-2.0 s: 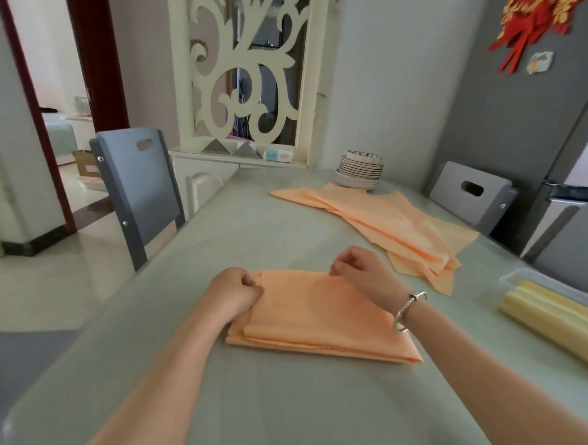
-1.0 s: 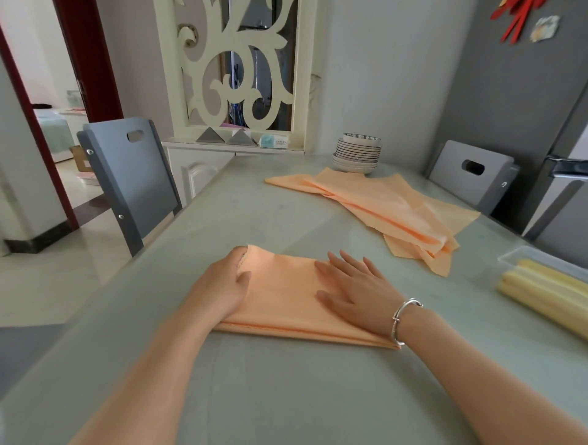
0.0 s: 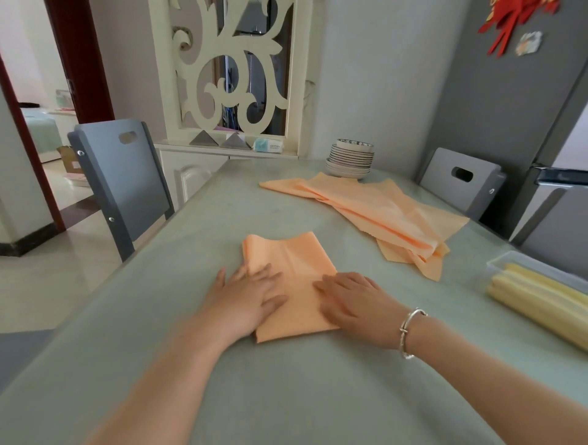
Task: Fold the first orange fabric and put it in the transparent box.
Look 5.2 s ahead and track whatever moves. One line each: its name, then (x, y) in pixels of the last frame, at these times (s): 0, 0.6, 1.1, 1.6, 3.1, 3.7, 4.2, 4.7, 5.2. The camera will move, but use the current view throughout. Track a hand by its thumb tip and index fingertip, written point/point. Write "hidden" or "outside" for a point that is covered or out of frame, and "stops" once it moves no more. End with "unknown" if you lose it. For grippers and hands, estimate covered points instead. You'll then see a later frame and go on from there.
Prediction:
orange fabric: (294, 283) (309, 275) (309, 269) (320, 267) (319, 269) (317, 268) (320, 273) stops
left hand: (287, 293)/(284, 267) (311, 302)/(311, 280) (308, 311)/(314, 294) (294, 292)/(292, 295) (291, 279)/(283, 287) (289, 284)/(302, 284) (288, 284)/(280, 290) (289, 280)/(289, 274) (293, 287)/(287, 285)
right hand: (319, 304)/(313, 282) (329, 325)/(324, 301) (361, 298)/(349, 286) (364, 294)/(366, 299) (367, 286)/(368, 288) (359, 285)/(354, 279) (364, 289)/(368, 288) (357, 283)/(353, 278) (363, 284)/(363, 284)

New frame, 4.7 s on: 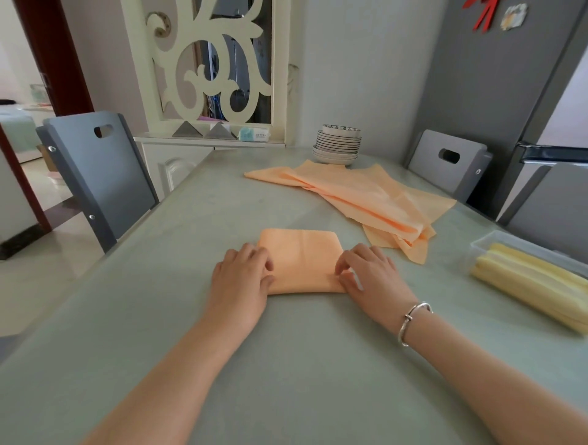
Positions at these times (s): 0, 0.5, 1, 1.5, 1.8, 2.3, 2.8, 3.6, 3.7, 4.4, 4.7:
orange fabric: (301, 262) (300, 263) (303, 268) (304, 264) (304, 263) (306, 273) (305, 271) (307, 282) (309, 284) (313, 284) (331, 281)
left hand: (270, 270)/(270, 264) (274, 277)/(268, 276) (274, 270)/(257, 262) (278, 283)/(292, 273) (286, 278)/(291, 272) (278, 266)/(263, 266) (290, 282)/(281, 281) (282, 261)/(258, 268) (283, 264)/(262, 262) (304, 287)/(311, 258) (296, 302)/(302, 293)
right hand: (340, 271)/(336, 265) (345, 271)/(346, 271) (342, 266)/(352, 261) (347, 285)/(339, 281) (346, 274)/(342, 270) (342, 266)/(351, 263) (345, 288)/(335, 278) (335, 268)/(340, 269) (335, 269)/(336, 259) (340, 289)/(327, 267) (383, 289)/(366, 276)

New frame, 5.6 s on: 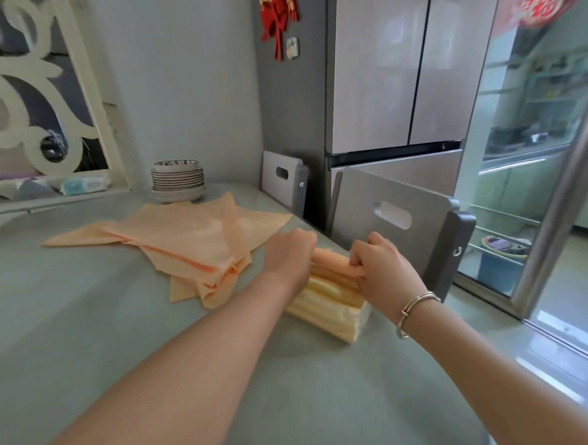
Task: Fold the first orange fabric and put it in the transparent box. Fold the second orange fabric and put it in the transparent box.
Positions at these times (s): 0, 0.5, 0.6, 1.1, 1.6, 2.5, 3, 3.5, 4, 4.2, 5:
orange fabric: (179, 237) (179, 237) (179, 237) (179, 237) (179, 237) (175, 242) (111, 299) (105, 298) (86, 319) (64, 320) (17, 420)
left hand: (303, 245)/(307, 249) (295, 257)/(304, 259) (295, 260)/(303, 256) (290, 271)/(305, 270) (205, 269)/(224, 262) outside (21, 370)/(34, 328) outside outside outside outside
right hand: (366, 267)/(355, 263) (361, 274)/(353, 264) (360, 275)/(353, 262) (356, 267)/(354, 276) (290, 257)/(282, 250) (111, 291)/(140, 275) (2, 369)/(5, 349) (84, 346)/(62, 360) (98, 319)/(74, 315) (66, 309)/(67, 298) (88, 370)/(108, 354)

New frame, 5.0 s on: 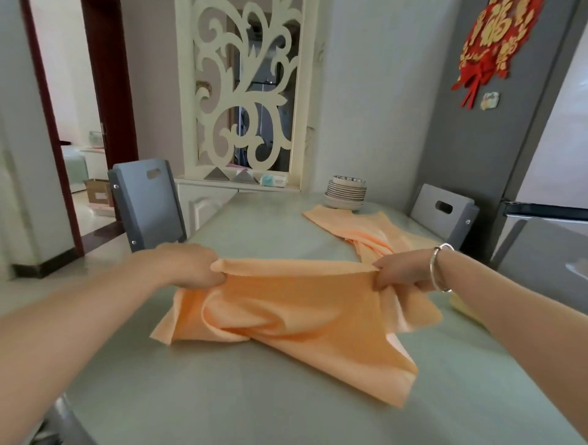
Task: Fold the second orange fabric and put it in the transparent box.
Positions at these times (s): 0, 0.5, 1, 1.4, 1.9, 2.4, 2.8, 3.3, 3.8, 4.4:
orange fabric: (299, 307) (305, 203) (286, 211) (286, 275) (280, 300) (280, 300) (280, 300) (284, 297) (281, 297) (270, 302)
left hand: (221, 277)/(209, 282) (228, 159)/(242, 144) (208, 203)/(229, 178) (195, 281)/(211, 289) (194, 301)/(180, 310) (192, 284)/(189, 291) (201, 279)/(192, 285) (262, 292)/(256, 281) (263, 296)/(255, 279) (256, 279)/(249, 266)
right hand: (374, 291)/(371, 289) (361, 174)/(350, 142) (376, 221)/(349, 203) (377, 296)/(357, 288) (386, 299)/(391, 313) (375, 292)/(380, 301) (370, 284)/(376, 289) (337, 291)/(342, 275) (324, 302)/(329, 286) (301, 266)/(298, 253)

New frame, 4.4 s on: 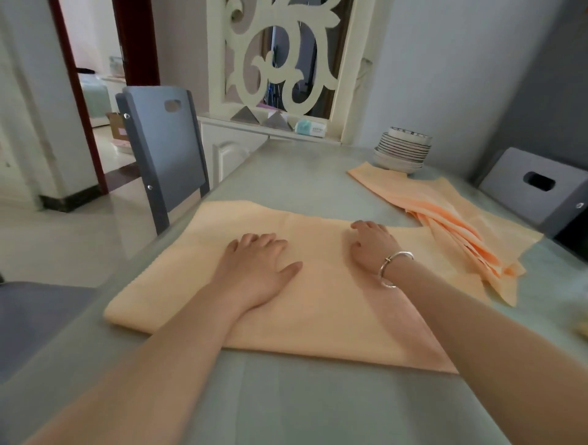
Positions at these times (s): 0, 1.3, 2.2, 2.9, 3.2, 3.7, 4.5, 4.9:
orange fabric: (308, 280) (330, 302) (336, 310) (333, 307) (338, 308) (385, 309) (332, 300) (330, 297)
left hand: (301, 260)/(290, 238) (227, 283)/(269, 264) (265, 301)/(293, 296) (331, 348)/(323, 336) (331, 350)/(324, 300) (429, 355)/(388, 288) (268, 221)/(275, 267) (262, 250)/(255, 265)
right hand: (357, 243)/(352, 225) (462, 316)/(456, 308) (485, 349)/(481, 354) (490, 326)/(524, 345) (492, 335)/(518, 354) (569, 262)/(585, 266) (286, 293)/(281, 263) (364, 260)/(355, 242)

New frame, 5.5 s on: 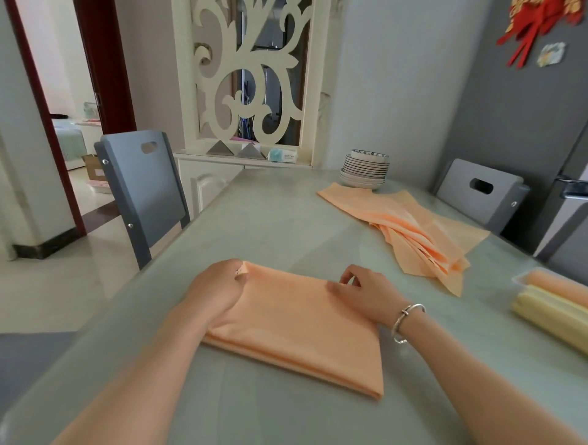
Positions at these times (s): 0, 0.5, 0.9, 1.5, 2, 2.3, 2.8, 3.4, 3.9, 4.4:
orange fabric: (299, 321) (320, 285) (316, 285) (317, 288) (317, 290) (318, 285) (315, 282) (316, 280) stops
left hand: (245, 270)/(234, 282) (285, 275)/(271, 268) (277, 274)/(267, 280) (285, 274)/(282, 265) (307, 313)/(292, 308) (302, 327)/(285, 319) (285, 295)/(278, 299) (292, 311)/(294, 306) (282, 290)/(275, 298) (286, 291)/(288, 296)
right hand: (329, 280)/(340, 288) (369, 269)/(374, 275) (364, 270)/(364, 278) (370, 283)/(368, 278) (360, 332)/(351, 320) (363, 311)/(370, 313) (358, 297)/(365, 301) (367, 312)/(354, 301) (365, 296)/(371, 297) (365, 303)/(355, 300)

